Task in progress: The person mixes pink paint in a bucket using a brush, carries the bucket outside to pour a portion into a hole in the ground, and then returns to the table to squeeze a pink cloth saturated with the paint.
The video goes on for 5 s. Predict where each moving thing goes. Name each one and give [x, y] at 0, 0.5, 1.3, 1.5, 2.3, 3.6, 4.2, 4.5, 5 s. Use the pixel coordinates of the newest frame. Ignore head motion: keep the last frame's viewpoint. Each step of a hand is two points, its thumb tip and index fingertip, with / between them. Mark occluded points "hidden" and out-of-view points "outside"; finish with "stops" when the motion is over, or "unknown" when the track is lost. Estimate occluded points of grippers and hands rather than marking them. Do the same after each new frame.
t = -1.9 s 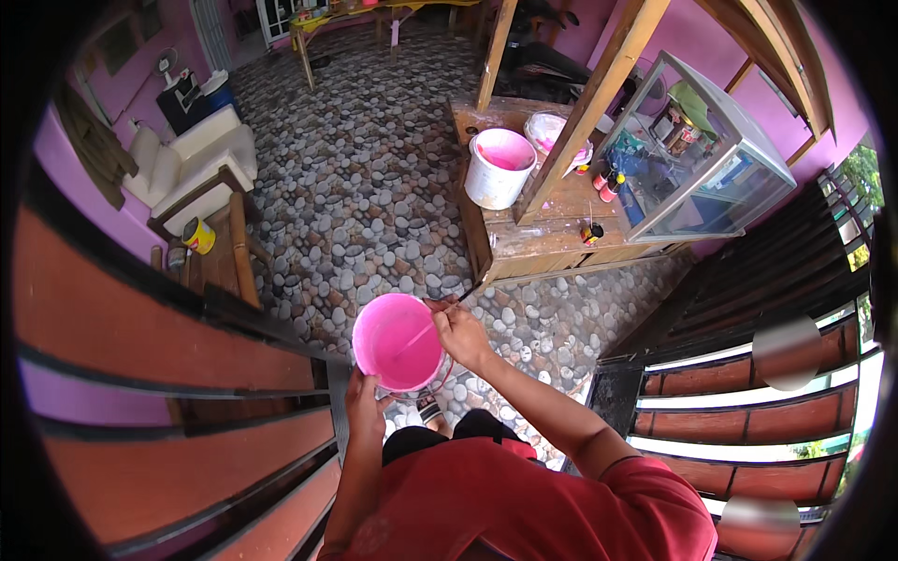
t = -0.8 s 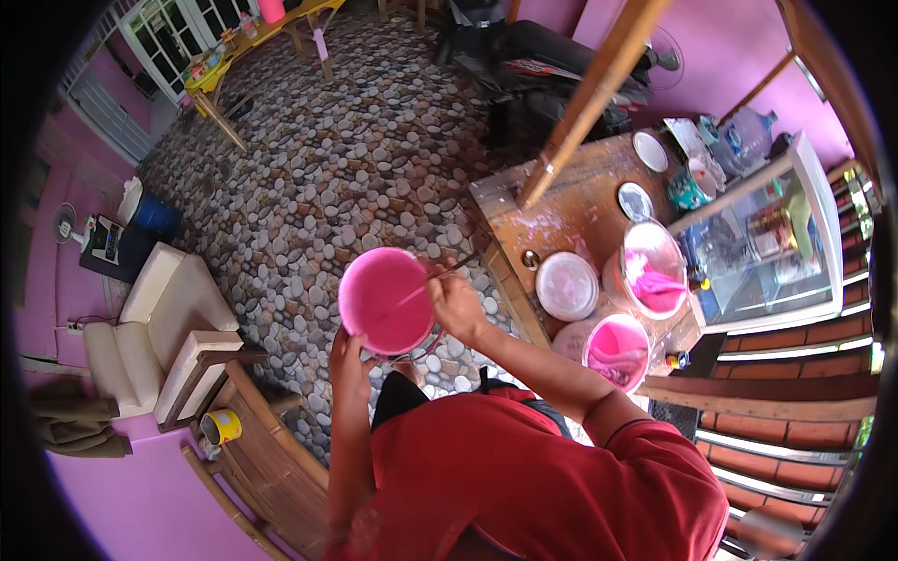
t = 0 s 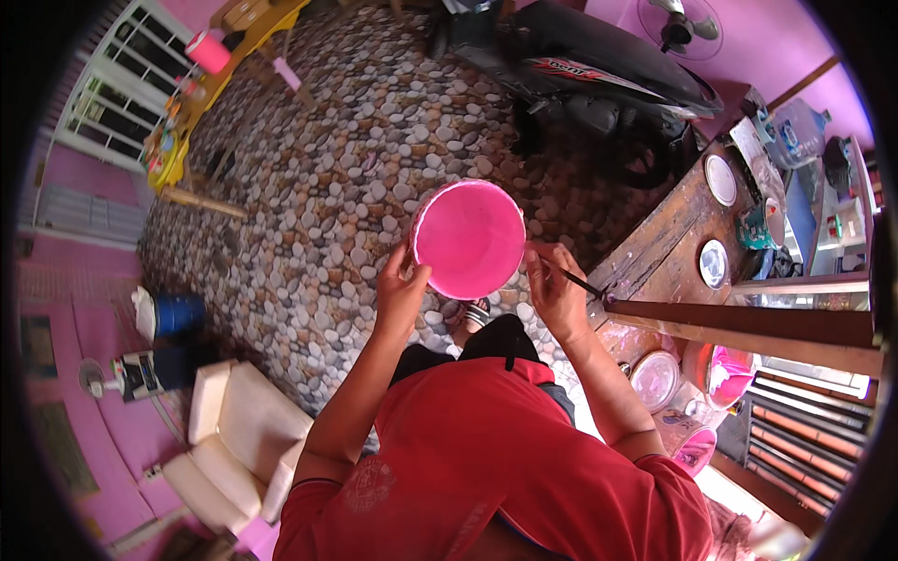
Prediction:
Vinilex bucket of pink paint: [469, 240] [544, 145] [626, 153] [620, 206] [645, 502] [681, 513] [682, 510] [685, 510] [640, 516]
long thin stirring stick: [557, 271] [588, 191] [630, 215] [613, 252] [640, 525] [737, 502] [739, 500] [704, 527] [626, 558]
left hand: [429, 263]/[418, 232] [500, 146]/[500, 126] [586, 128]/[604, 128] [589, 170]/[606, 178] [644, 459]/[637, 468] [672, 486]/[667, 499] [673, 482]/[667, 495] [675, 483]/[669, 497] [636, 476]/[639, 473]
right hand: [531, 258]/[533, 244] [575, 183]/[580, 173] [631, 198]/[642, 197] [619, 256]/[645, 257] [657, 553]/[666, 542] [729, 502]/[723, 500] [731, 499]/[722, 499] [720, 526]/[718, 520] outside/[645, 556]

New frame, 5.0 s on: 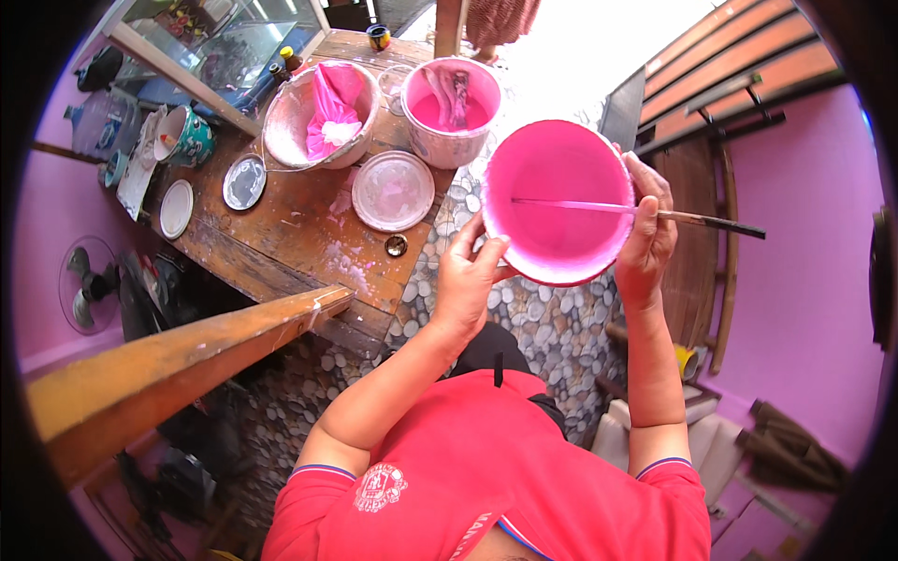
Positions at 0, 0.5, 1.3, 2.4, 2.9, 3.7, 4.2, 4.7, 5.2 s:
Vinilex bucket of pink paint: [558, 202] [436, 391] [277, 390] [237, 288] [235, 268] [229, 254] [220, 290] [317, 427] [403, 438]
long thin stirring stick: [634, 210] [514, 421] [311, 436] [246, 313] [240, 309] [172, 293] [176, 374] [376, 558] [507, 552]
left hand: [501, 235]/[498, 210] [390, 394]/[387, 357] [257, 411]/[253, 388] [209, 296]/[210, 274] [204, 270]/[209, 245] [203, 252]/[217, 243] [193, 279]/[208, 256] [274, 405]/[291, 378] [349, 419]/[368, 388]
right hand: [648, 196]/[626, 159] [509, 414]/[506, 390] [303, 438]/[303, 426] [242, 314]/[242, 306] [234, 306]/[235, 299] [169, 291]/[175, 289] [166, 418]/[179, 401] outside outside

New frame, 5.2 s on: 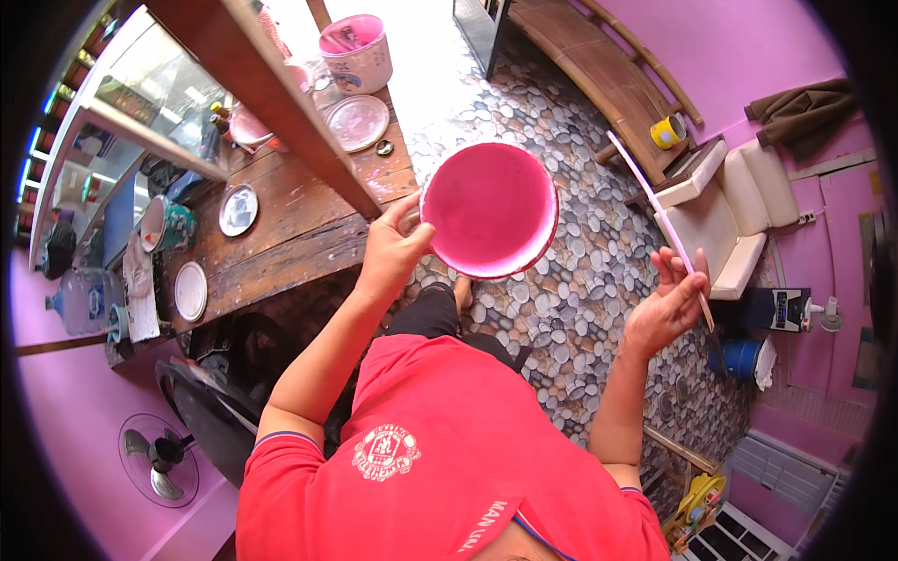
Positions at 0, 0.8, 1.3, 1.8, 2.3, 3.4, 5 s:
Vinilex bucket of pink paint: [490, 210] [510, 62] [433, 7] [394, 1] [377, 2] [510, 107] [265, 320]
long thin stirring stick: [671, 231] [548, 9] outside outside outside [572, 60] [296, 283]
left hand: [432, 224]/[429, 195] [460, 67]/[462, 71] [386, 31]/[404, 25] [360, 39]/[386, 21] [362, 43]/[384, 18] [498, 151]/[450, 125] [245, 351]/[241, 336]
right hand: [701, 278]/[694, 252] [553, 9]/[537, 13] outside outside outside [570, 69]/[551, 64] [321, 276]/[308, 253]

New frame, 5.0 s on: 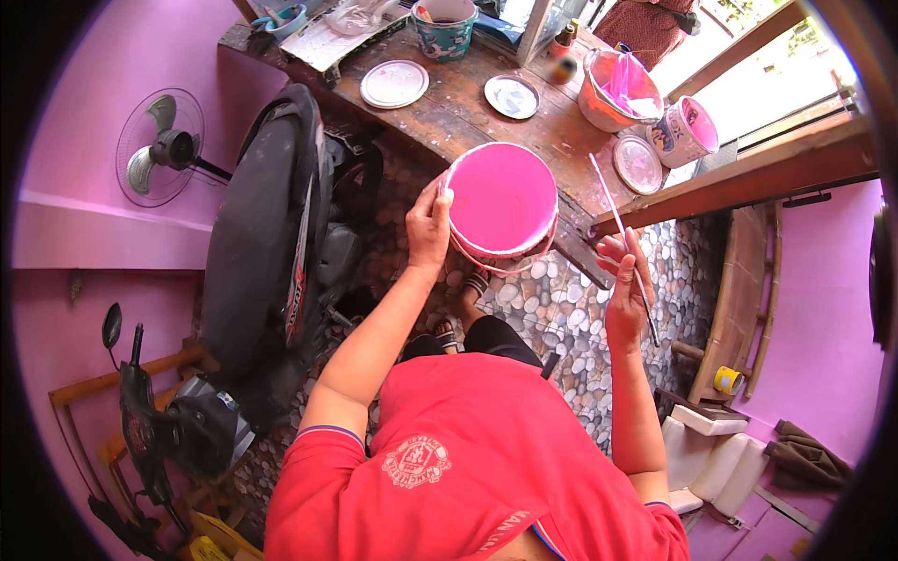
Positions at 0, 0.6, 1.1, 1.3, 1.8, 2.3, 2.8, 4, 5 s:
Vinilex bucket of pink paint: [501, 202] [507, 124] [500, 114] stops
long thin stirring stick: [626, 245] [567, 159] [612, 137] [624, 159] [554, 160] [567, 168] [545, 68] stops
pale pink cloth rag: [358, 15] [358, 15] [358, 15] [365, 9] [371, 24] [354, 8] outside [515, 69] [545, 169]
left hand: [445, 194]/[447, 177] [459, 110]/[464, 107] [391, 49]/[393, 53] [360, 17]/[352, 11] [376, 9]/[368, 11] outside/[335, 1] outside [488, 111]/[487, 72] [547, 196]/[544, 211]
right hand: [624, 257]/[622, 230] [563, 196]/[560, 175] [631, 165]/[619, 158] [687, 157]/[656, 152] [590, 154]/[584, 160] [580, 161]/[585, 171] [465, 70]/[496, 57] [484, 69]/[499, 58] [527, 130]/[533, 130]

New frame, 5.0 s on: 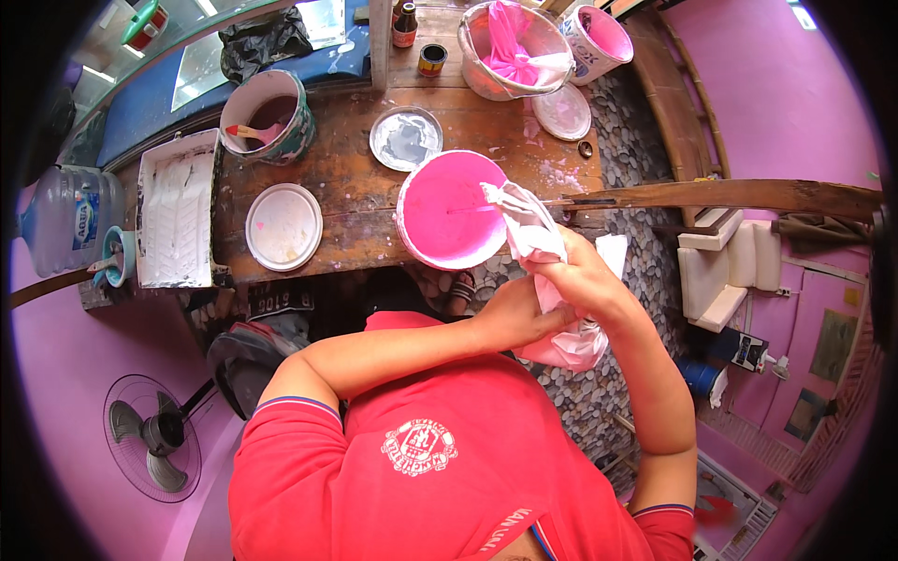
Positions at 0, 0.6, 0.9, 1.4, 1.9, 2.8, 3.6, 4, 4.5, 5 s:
pale pink cloth rag: [554, 276] [529, 281] stops
left hand: [578, 314]/[568, 304] [557, 307]/[553, 300] [555, 310]/[550, 302] [556, 307]/[547, 304] [561, 305]/[552, 303] [565, 305]/[553, 309] [564, 306]/[550, 310] [563, 305]/[549, 311] [565, 304]/[547, 312] [566, 303]/[555, 309]
right hand: [521, 259]/[515, 239] [502, 247]/[504, 239] [480, 247]/[486, 241] [474, 236]/[486, 236] [472, 239]/[484, 230] [476, 235]/[491, 246] [471, 228]/[491, 238] [471, 229]/[489, 241] [474, 234]/[490, 246] [476, 234]/[491, 249]

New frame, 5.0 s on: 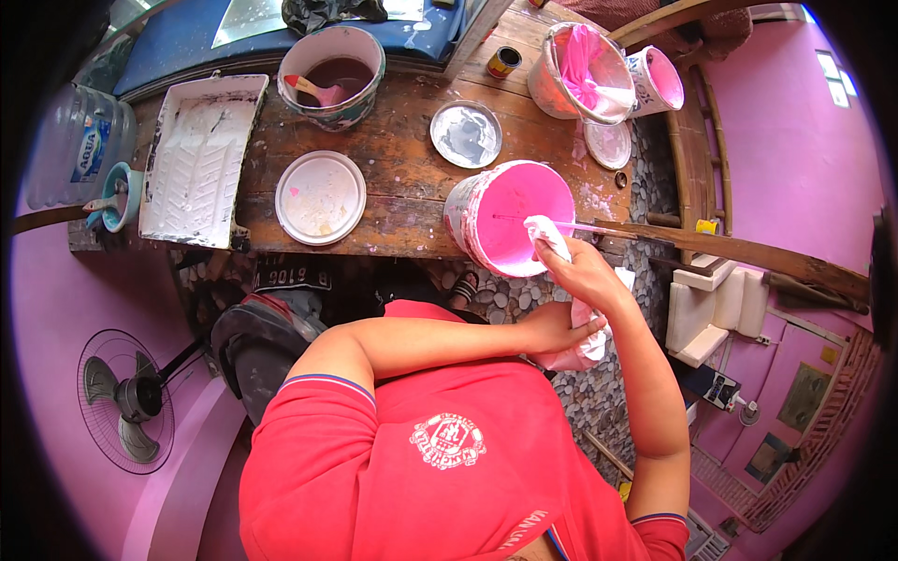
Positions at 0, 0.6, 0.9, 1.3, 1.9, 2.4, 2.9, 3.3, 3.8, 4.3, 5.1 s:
long thin stirring stick: [579, 227] [579, 227] [579, 227] [579, 227] [579, 227] [579, 227] [579, 227] [579, 227] [579, 227] [585, 222] [605, 252]
pale pink cloth rag: [579, 304] [580, 304] [580, 304] [581, 306] [612, 296] [620, 317] [533, 428] [310, 374] [372, 295] [394, 269] [415, 244]
left hand: [601, 322]/[583, 325] [600, 327]/[588, 323] [599, 327]/[588, 323] [600, 328]/[584, 325] [600, 351]/[590, 341] [595, 362]/[595, 330] [533, 396]/[540, 337] [427, 348]/[392, 307] [407, 297]/[379, 263] [402, 268]/[369, 209] [423, 234]/[413, 182]
right hand: [538, 246]/[543, 262] [545, 251]/[545, 255] [546, 256]/[544, 243] [553, 258]/[551, 248] [589, 303]/[596, 282] [580, 354]/[620, 279] [471, 544]/[695, 356] [304, 492]/[342, 255] [490, 355]/[520, 234] [588, 208]/[586, 204] [649, 308]/[637, 291]

